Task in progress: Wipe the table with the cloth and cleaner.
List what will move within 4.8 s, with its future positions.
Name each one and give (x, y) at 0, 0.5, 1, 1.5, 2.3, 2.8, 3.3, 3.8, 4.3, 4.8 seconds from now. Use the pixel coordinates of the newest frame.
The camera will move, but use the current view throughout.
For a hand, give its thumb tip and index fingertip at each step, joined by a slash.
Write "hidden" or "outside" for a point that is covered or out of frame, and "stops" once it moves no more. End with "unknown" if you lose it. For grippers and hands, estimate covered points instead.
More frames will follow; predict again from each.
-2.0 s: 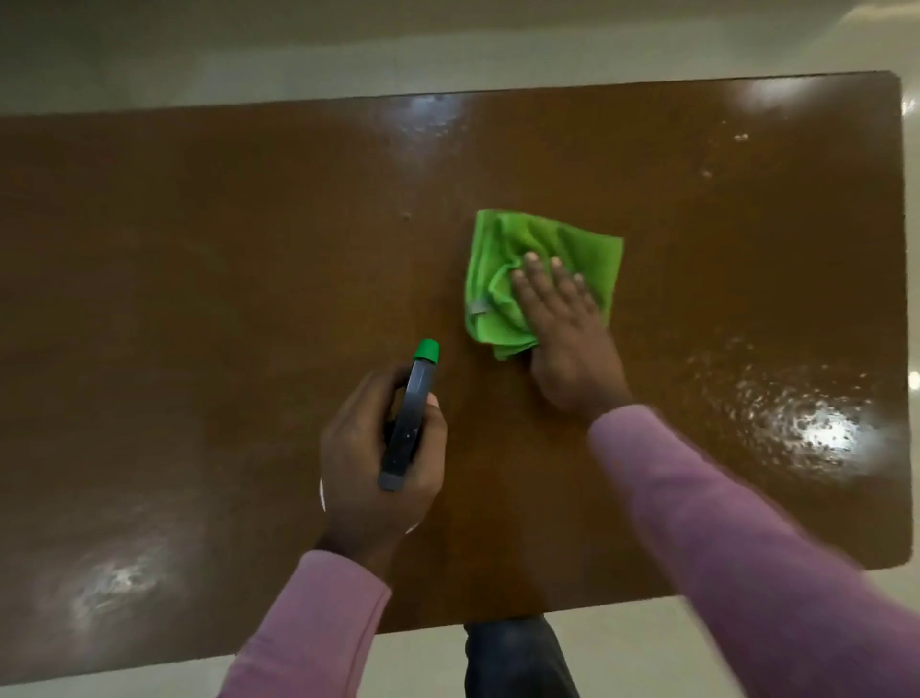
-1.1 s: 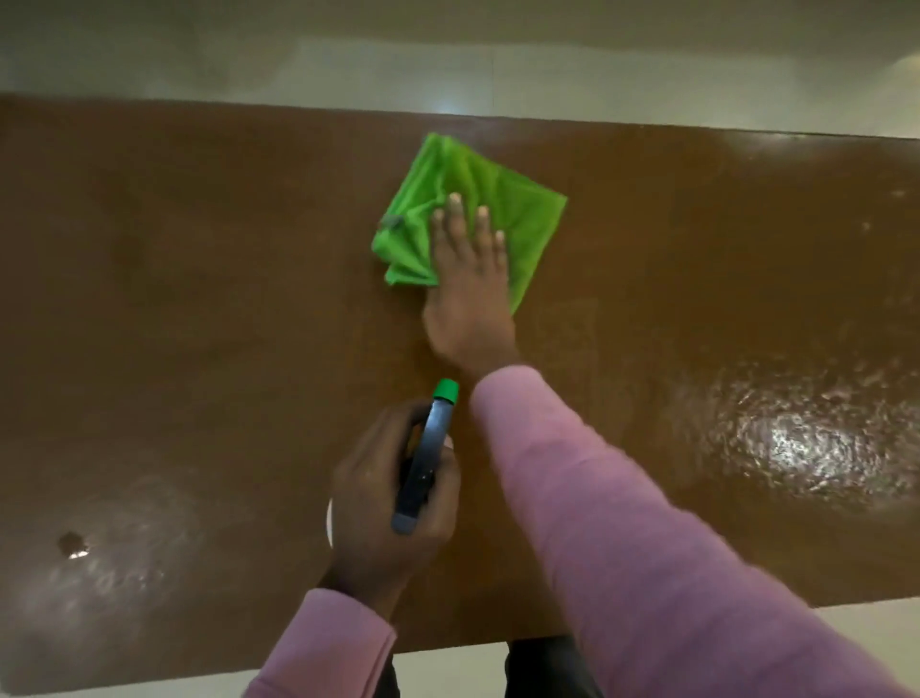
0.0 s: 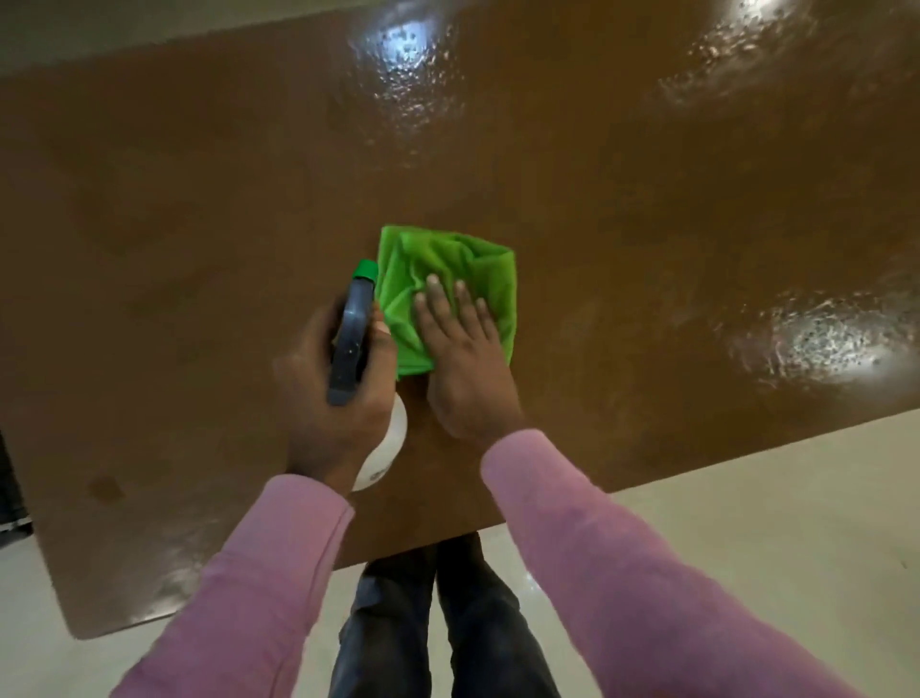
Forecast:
green cloth: (447, 298) (476, 363) (596, 390) (521, 438) (181, 561) (77, 556) (57, 482) (44, 407) (206, 291) (361, 189)
white spray bottle with black trigger: (359, 391) (383, 444) (368, 452) (129, 609) outside outside outside outside outside outside
left hand: (378, 318)/(385, 306) (402, 378)/(401, 368) (391, 382)/(390, 376) (131, 541)/(149, 504) outside outside outside outside outside outside
right hand: (437, 362)/(419, 291) (465, 428)/(455, 353) (560, 455)/(576, 387) (482, 499)/(505, 435) (225, 604)/(189, 539) (107, 606)/(45, 546) (37, 553)/(34, 481) (20, 478)/(38, 407) (179, 363)/(198, 291) (328, 256)/(359, 183)

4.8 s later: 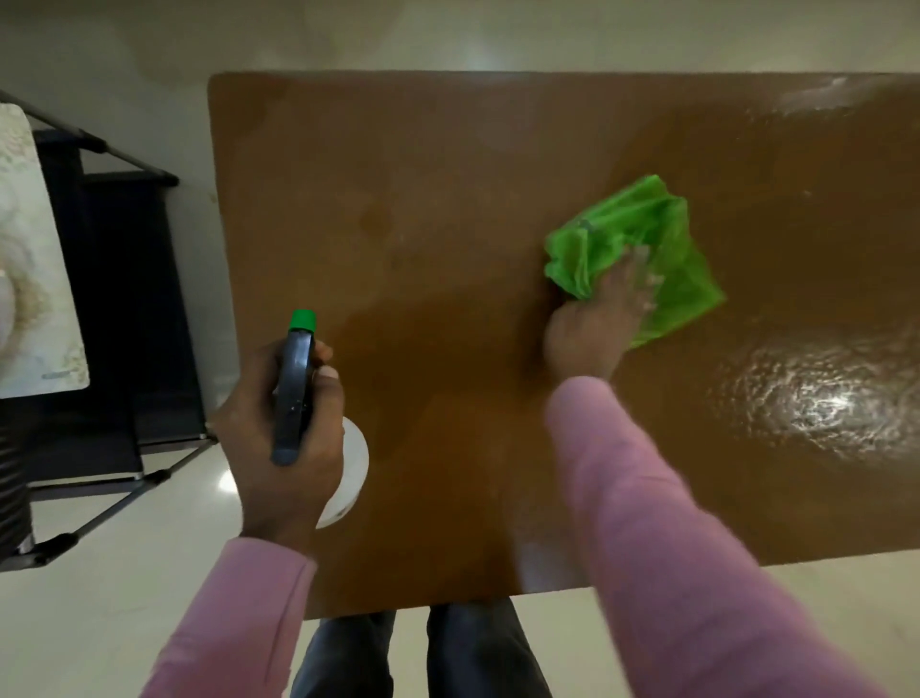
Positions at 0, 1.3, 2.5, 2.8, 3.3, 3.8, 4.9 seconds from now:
green cloth: (634, 260) (344, 72) (304, 575) (249, 425) (589, 517) (666, 560) (435, 617)
white spray bottle with black trigger: (313, 436) (295, 415) (39, 619) (144, 624) (278, 682) outside (316, 623)
left hand: (324, 362)/(318, 347) (313, 344)/(315, 331) (50, 529)/(65, 517) (146, 543)/(158, 530) (290, 608)/(285, 579) (367, 681)/(304, 622) (325, 631)/(277, 577)
right hand: (578, 313)/(628, 252) (350, 141)/(347, 55) (337, 621)/(309, 566) (259, 465)/(242, 402) (549, 546)/(568, 487) (646, 592)/(657, 526) (470, 556)/(460, 540)

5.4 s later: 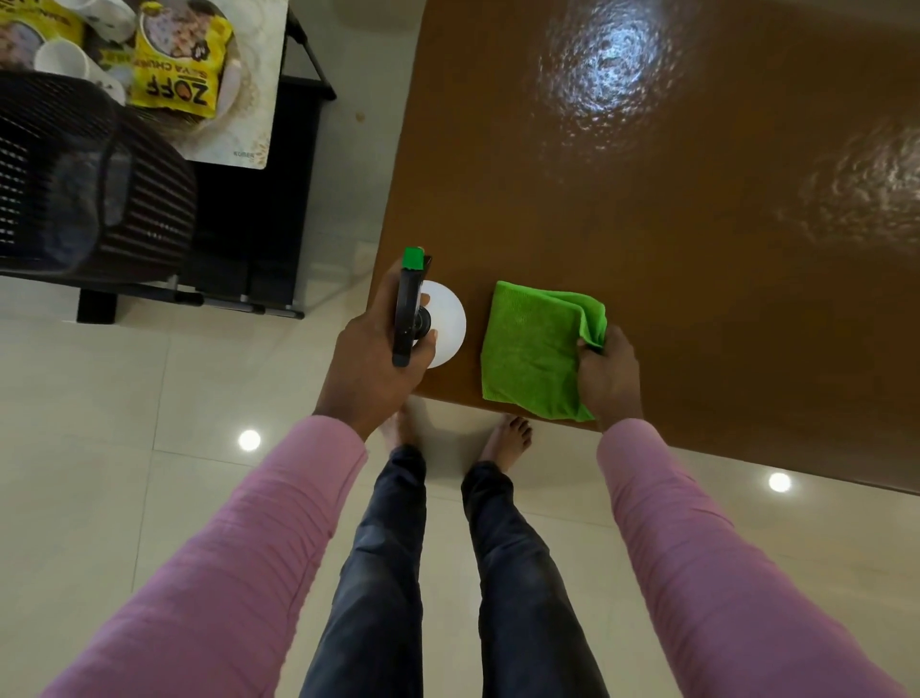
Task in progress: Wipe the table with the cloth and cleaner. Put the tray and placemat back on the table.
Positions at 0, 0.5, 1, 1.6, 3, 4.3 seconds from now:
left hand: (432, 334)/(411, 271) (392, 374)/(381, 278) (381, 431)/(312, 292) outside outside outside
right hand: (588, 344)/(580, 336) (600, 348)/(665, 310) (592, 379)/(657, 306) (93, 332)/(180, 199) outside (188, 32)/(225, 22)

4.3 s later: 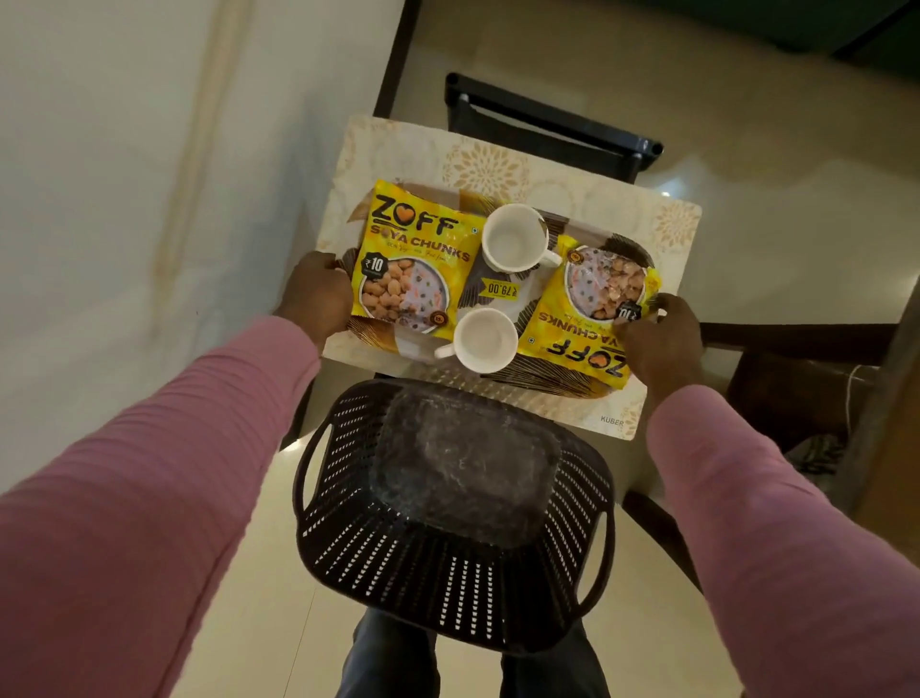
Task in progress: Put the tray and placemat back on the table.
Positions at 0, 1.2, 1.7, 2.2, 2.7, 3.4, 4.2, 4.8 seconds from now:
tray with cups and yellow packets: (499, 292) outside outside outside outside outside outside outside
left hand: (337, 279)/(357, 277) outside unknown

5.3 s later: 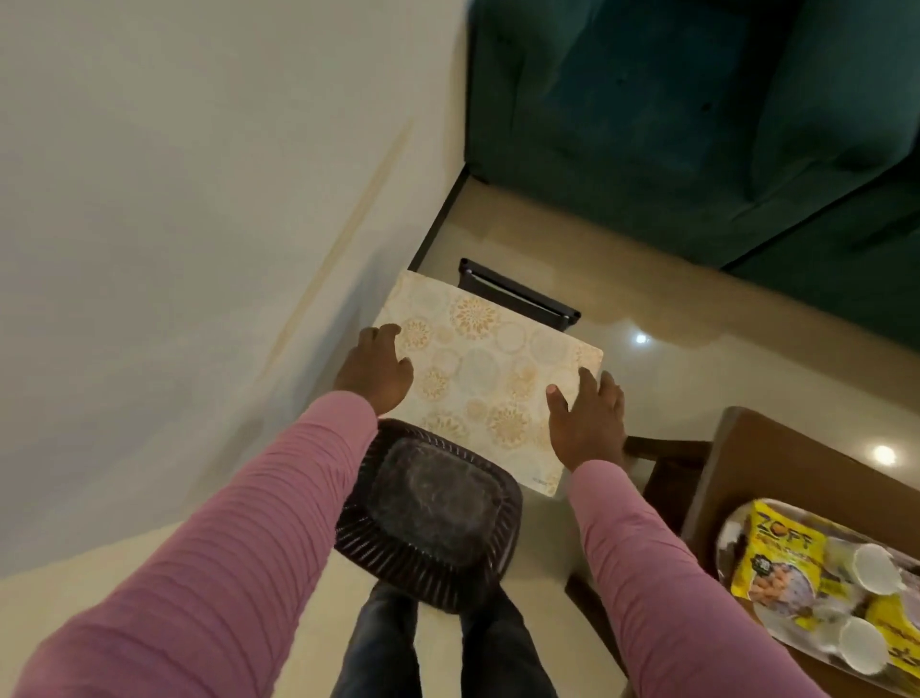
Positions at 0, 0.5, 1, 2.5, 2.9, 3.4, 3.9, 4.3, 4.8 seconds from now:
cream floral placemat: (479, 374) (479, 374) (479, 356) outside outside outside outside outside outside
left hand: (406, 359)/(397, 326) (382, 350)/(366, 339) (354, 332)/(354, 328) outside outside outside outside outside outside
right hand: (555, 386)/(587, 367) (545, 401)/(580, 395) (591, 403)/(601, 391) outside outside outside outside outside outside

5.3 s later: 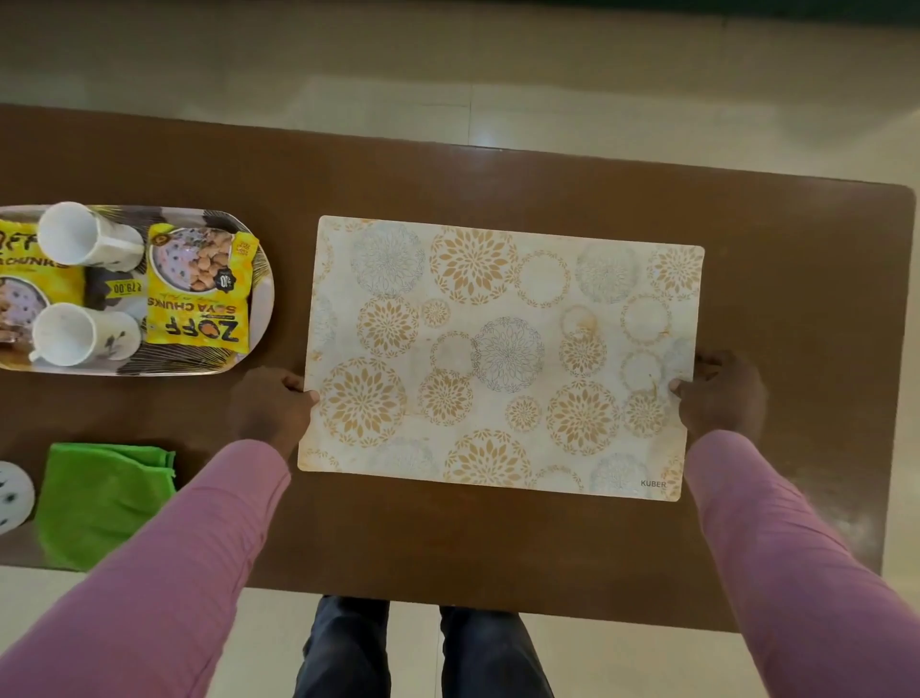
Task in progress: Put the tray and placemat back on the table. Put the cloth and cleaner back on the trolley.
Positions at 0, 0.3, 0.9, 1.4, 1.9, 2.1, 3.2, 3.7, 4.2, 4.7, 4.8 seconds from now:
tray with cups and yellow packets: (122, 291) (122, 291) (122, 291) (122, 291) (190, 296) (205, 307) (506, 366) stops
left hand: (317, 395)/(310, 392) (315, 396)/(295, 351) (298, 389)/(319, 322) outside outside outside (341, 369)/(355, 362) (325, 372)/(319, 337) (200, 523)/(193, 456) outside outside
right hand: (672, 383)/(695, 357) (683, 386)/(723, 343) (602, 375)/(633, 312) (281, 292)/(299, 251) (261, 287)/(275, 273) (291, 290)/(300, 282) (660, 375)/(649, 360) (666, 388)/(686, 364) (430, 500)/(447, 469) (126, 517)/(183, 492) (121, 514)/(180, 487)

